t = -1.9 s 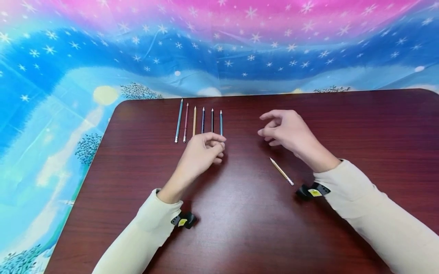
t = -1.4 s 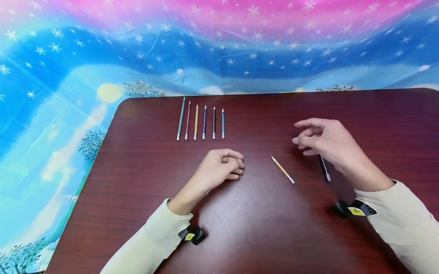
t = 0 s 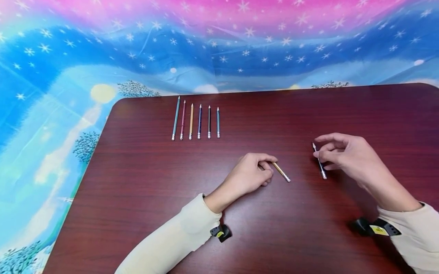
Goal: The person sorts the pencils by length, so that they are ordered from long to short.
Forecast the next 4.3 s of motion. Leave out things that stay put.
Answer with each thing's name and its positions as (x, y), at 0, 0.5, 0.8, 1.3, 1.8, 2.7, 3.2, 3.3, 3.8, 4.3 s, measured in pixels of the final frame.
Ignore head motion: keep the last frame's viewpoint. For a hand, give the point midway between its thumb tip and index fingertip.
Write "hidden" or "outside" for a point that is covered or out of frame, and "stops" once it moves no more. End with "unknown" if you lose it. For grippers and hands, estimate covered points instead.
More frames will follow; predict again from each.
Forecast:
short yellow pencil: (279, 169) (271, 172) (266, 172) (265, 172) (263, 168) (260, 165) (238, 157) (232, 156) (214, 151) (206, 150)
short dark purple pencil: (319, 161) (318, 160) (317, 160) (317, 161) (317, 161) (317, 161) (309, 155) (305, 153) (277, 141) (255, 134)
left hand: (277, 169) (277, 168) (276, 167) (273, 166) (267, 166) (263, 166) (241, 158) (235, 157) (219, 149) (209, 148)
right hand: (318, 148) (317, 149) (316, 152) (317, 156) (318, 158) (318, 158) (310, 154) (305, 153) (278, 141) (258, 132)

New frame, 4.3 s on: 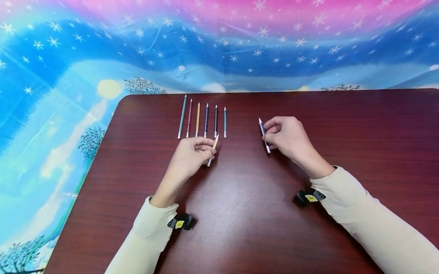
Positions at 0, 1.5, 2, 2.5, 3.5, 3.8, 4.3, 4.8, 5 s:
short yellow pencil: (213, 150) (203, 147) stops
short dark purple pencil: (264, 135) (233, 122) stops
left hand: (216, 149) (205, 144) stops
right hand: (266, 133) (234, 120) stops

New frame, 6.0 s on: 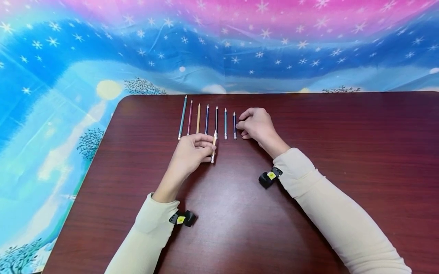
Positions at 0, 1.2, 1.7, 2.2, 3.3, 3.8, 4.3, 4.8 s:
short yellow pencil: (214, 147) (243, 126) (247, 125) (249, 127) (246, 127) stops
left hand: (216, 145) (247, 124) (251, 123) (250, 122) (247, 122) stops
right hand: (240, 123) (275, 138) (292, 141) (295, 142) (300, 142) stops

